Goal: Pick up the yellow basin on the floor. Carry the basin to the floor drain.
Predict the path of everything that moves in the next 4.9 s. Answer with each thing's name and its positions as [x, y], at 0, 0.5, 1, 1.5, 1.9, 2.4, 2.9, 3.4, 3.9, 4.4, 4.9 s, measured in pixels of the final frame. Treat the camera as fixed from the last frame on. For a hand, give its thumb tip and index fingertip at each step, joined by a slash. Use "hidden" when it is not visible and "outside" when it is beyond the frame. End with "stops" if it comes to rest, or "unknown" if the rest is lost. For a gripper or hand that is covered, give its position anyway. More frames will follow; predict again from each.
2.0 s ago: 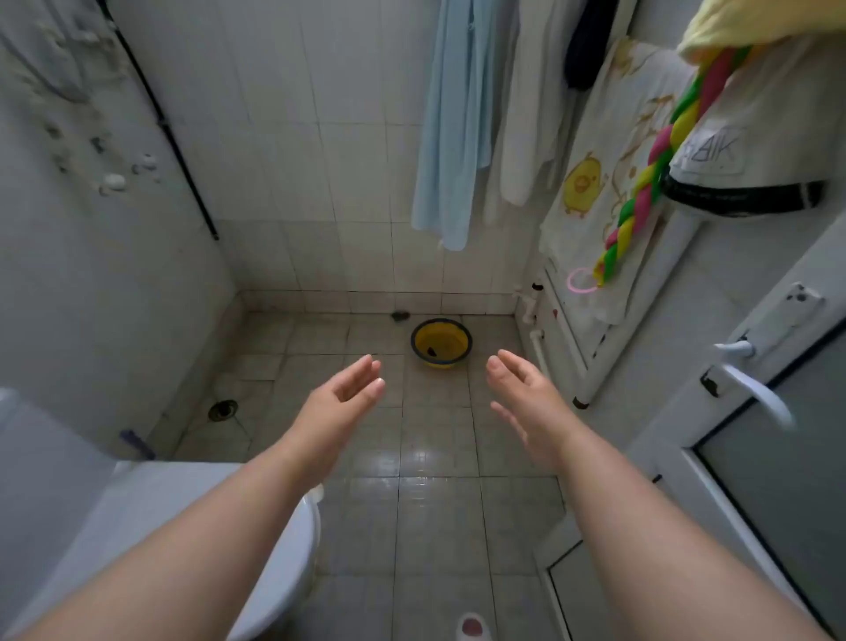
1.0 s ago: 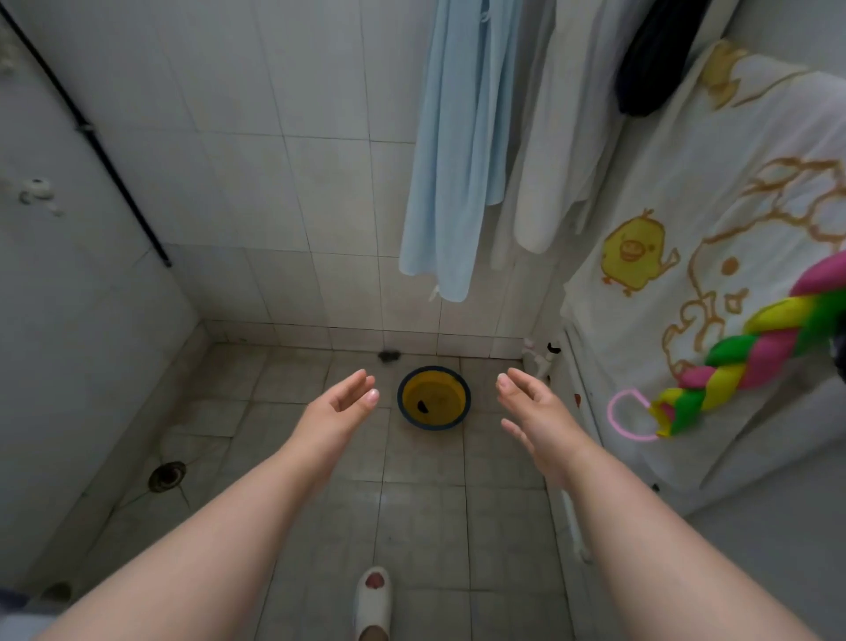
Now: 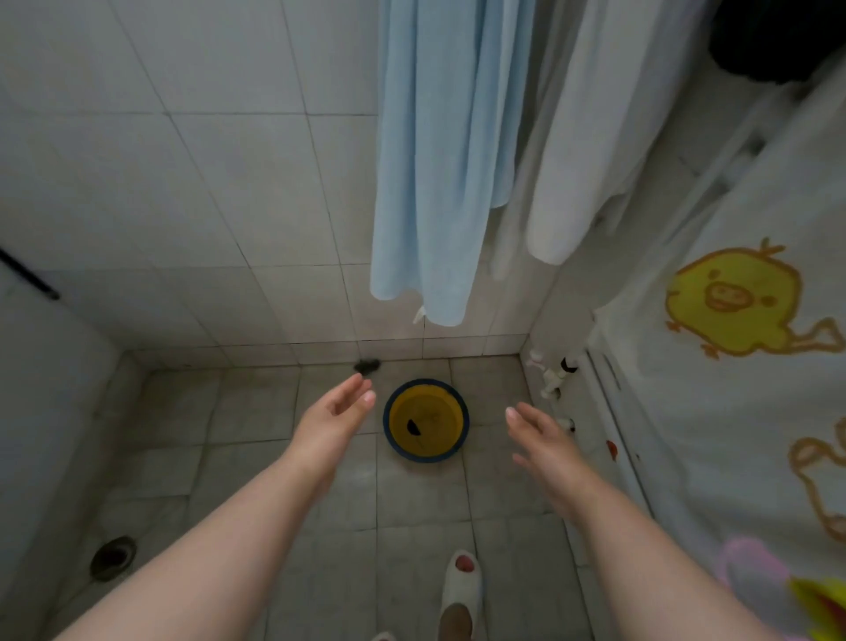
yellow basin with blue rim: [426, 420] [426, 420] [426, 420] [426, 420] [426, 420] [426, 423] [426, 425] [416, 401] [386, 395] [335, 390] [258, 387]
left hand: [373, 396]/[359, 374] [404, 360]/[386, 350] [405, 380]/[393, 375] [399, 401]/[388, 397] [389, 411]/[378, 410] [389, 419]/[385, 418] [387, 421]/[381, 418] [369, 403]/[362, 402] [328, 404]/[321, 404] [256, 416]/[249, 414] [156, 438]/[156, 430]
right hand: [505, 409]/[515, 399] [500, 344]/[504, 345] [476, 374]/[478, 377] [462, 403]/[468, 404] [464, 414]/[473, 414] [459, 422]/[460, 419] [462, 421]/[462, 417] [457, 390]/[452, 384] [436, 374]/[427, 370] [389, 354]/[380, 353] [325, 331]/[314, 332]

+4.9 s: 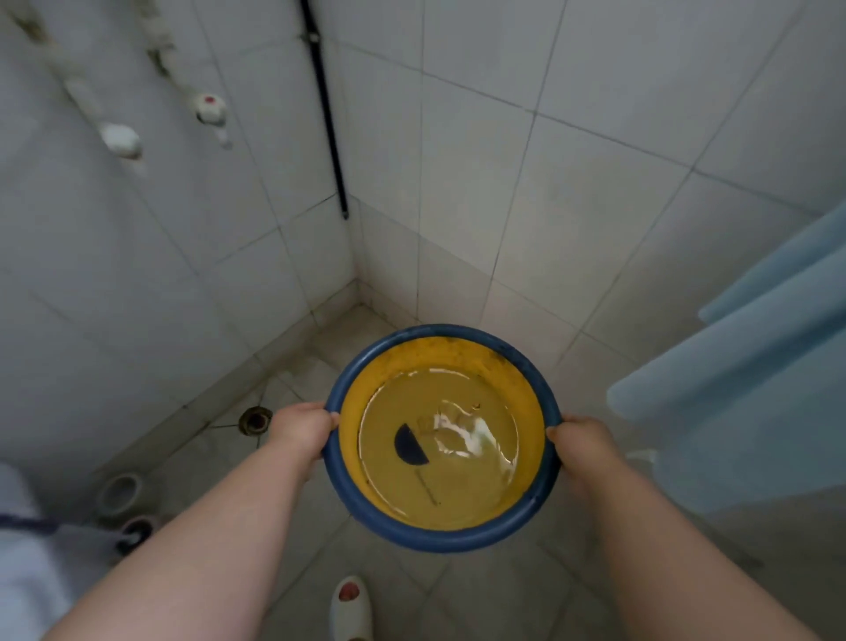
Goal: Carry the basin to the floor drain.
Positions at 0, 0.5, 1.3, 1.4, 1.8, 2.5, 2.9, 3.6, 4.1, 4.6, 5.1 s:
yellow basin with blue rim: [442, 437] [368, 361] [264, 304] [249, 294] [215, 283] [156, 292] [179, 307] [244, 377] [259, 394] [266, 400] [269, 399]
left hand: [334, 419]/[339, 406] [273, 367]/[274, 354] [172, 339]/[176, 333] [161, 338]/[161, 334] [130, 346]/[129, 346] [87, 355]/[78, 365] [121, 365]/[109, 376] [211, 421]/[206, 422] [229, 437]/[222, 442] [234, 444]/[227, 449] [237, 444]/[232, 446]
right hand: [548, 434]/[536, 425] [486, 358]/[470, 356] [373, 285]/[360, 284] [357, 274]/[345, 275] [308, 257]/[296, 263] [243, 260]/[241, 272] [247, 279]/[245, 285] [282, 344]/[280, 355] [285, 360]/[287, 371] [289, 365]/[295, 377] [291, 364]/[297, 373]

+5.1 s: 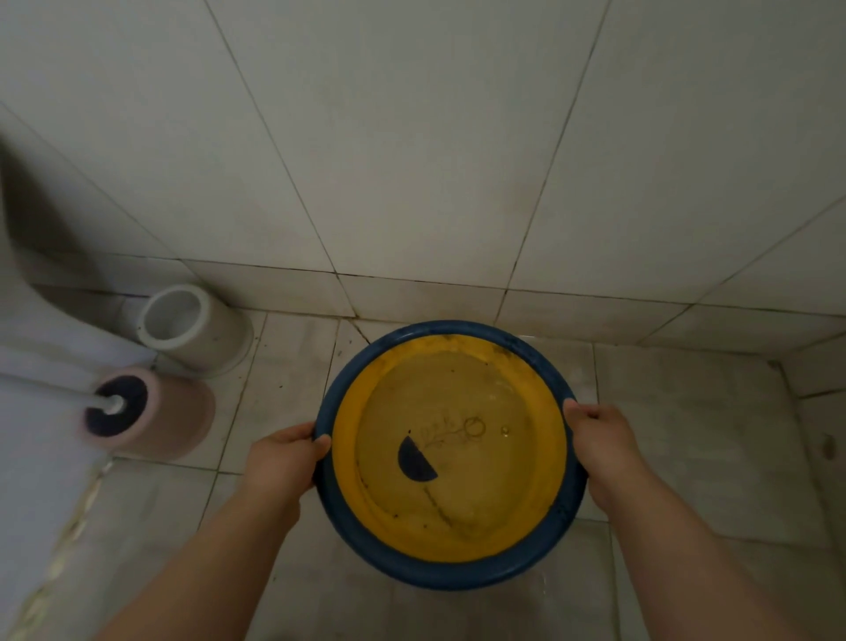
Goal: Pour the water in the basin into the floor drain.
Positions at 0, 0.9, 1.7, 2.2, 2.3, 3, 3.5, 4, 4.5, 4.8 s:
yellow basin with blue rim: [449, 455] [451, 472] [445, 475] [439, 475] [438, 475] [437, 473] [437, 472] [439, 471] stops
left hand: [324, 446]/[322, 429] [337, 441]/[342, 439] [336, 453]/[340, 452] [331, 456]/[338, 458] [331, 457]/[338, 459] [334, 456]/[341, 458] [332, 454]/[340, 456] [336, 453]/[341, 456] [340, 453]/[344, 455] [343, 450]/[346, 454]
right hand: [564, 399]/[552, 422] [562, 412]/[546, 445] [549, 408]/[534, 438] [538, 404]/[530, 436] [536, 404]/[530, 439] [534, 400]/[524, 431] [535, 399]/[532, 426] [539, 398]/[534, 424] [542, 398]/[531, 431] [544, 396]/[530, 422]

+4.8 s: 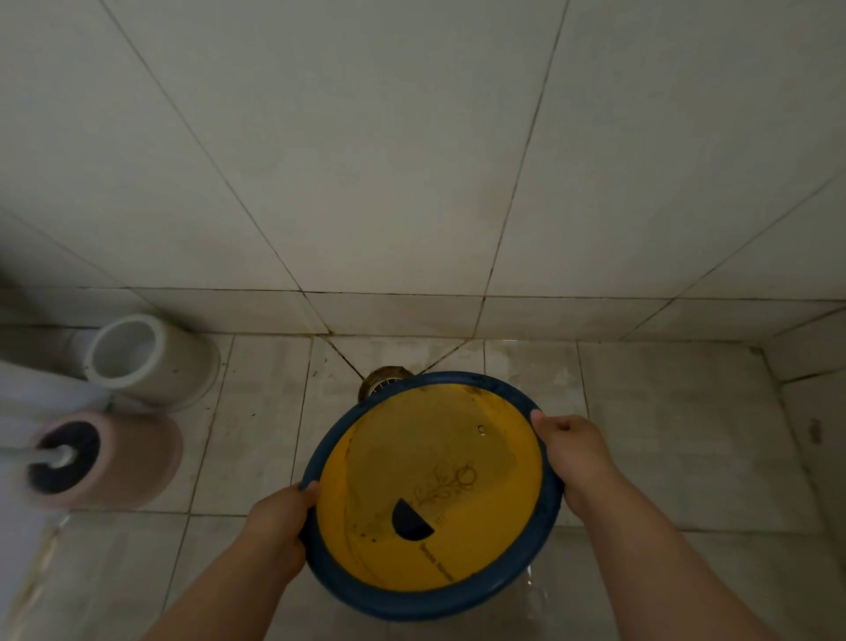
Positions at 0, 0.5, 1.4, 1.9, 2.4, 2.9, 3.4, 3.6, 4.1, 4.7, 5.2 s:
right hand: [531, 409]/[518, 437] [525, 404]/[515, 427] [525, 404]/[515, 427] [525, 405]/[521, 424] [524, 405]/[515, 429] [523, 404]/[515, 424] [524, 400]/[517, 422] [526, 400]/[517, 422] [522, 400]/[516, 417] stops

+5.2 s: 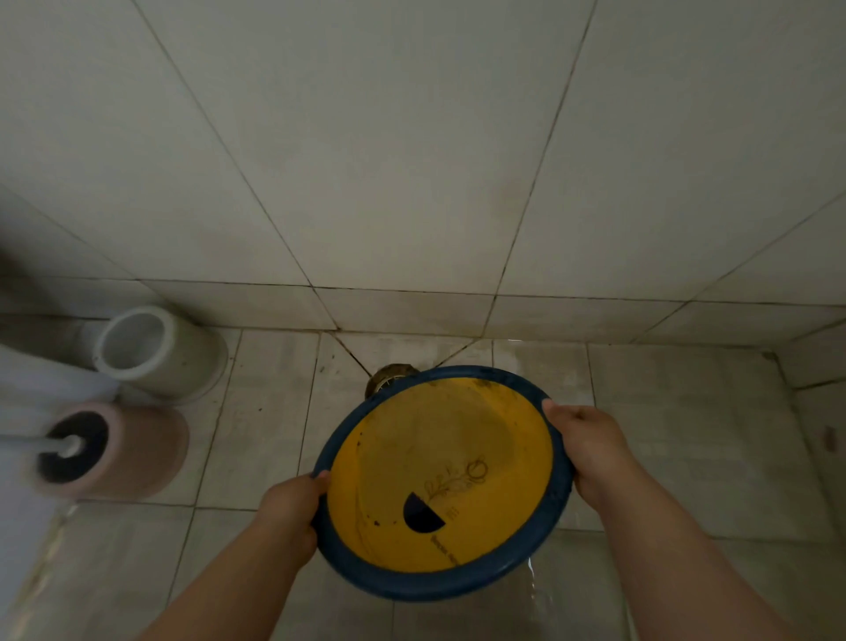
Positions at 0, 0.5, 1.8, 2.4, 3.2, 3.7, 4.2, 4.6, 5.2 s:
right hand: [540, 399]/[532, 417] [541, 398]/[535, 413] [544, 395]/[538, 411] [543, 395]/[536, 409] [545, 393]/[537, 407] [550, 394]/[543, 408] [551, 393]/[545, 407] [555, 391]/[545, 404] [554, 388]/[542, 400]

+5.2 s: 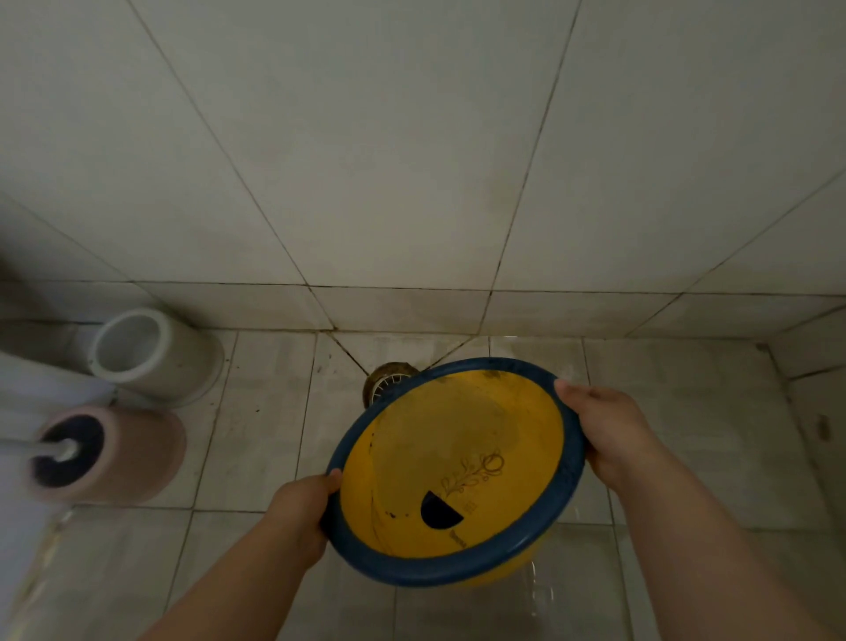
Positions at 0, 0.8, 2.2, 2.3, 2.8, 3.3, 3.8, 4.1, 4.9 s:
right hand: [551, 381]/[540, 393] [554, 378]/[547, 389] [554, 369]/[544, 378] [554, 370]/[544, 378] [553, 368]/[546, 379] stops

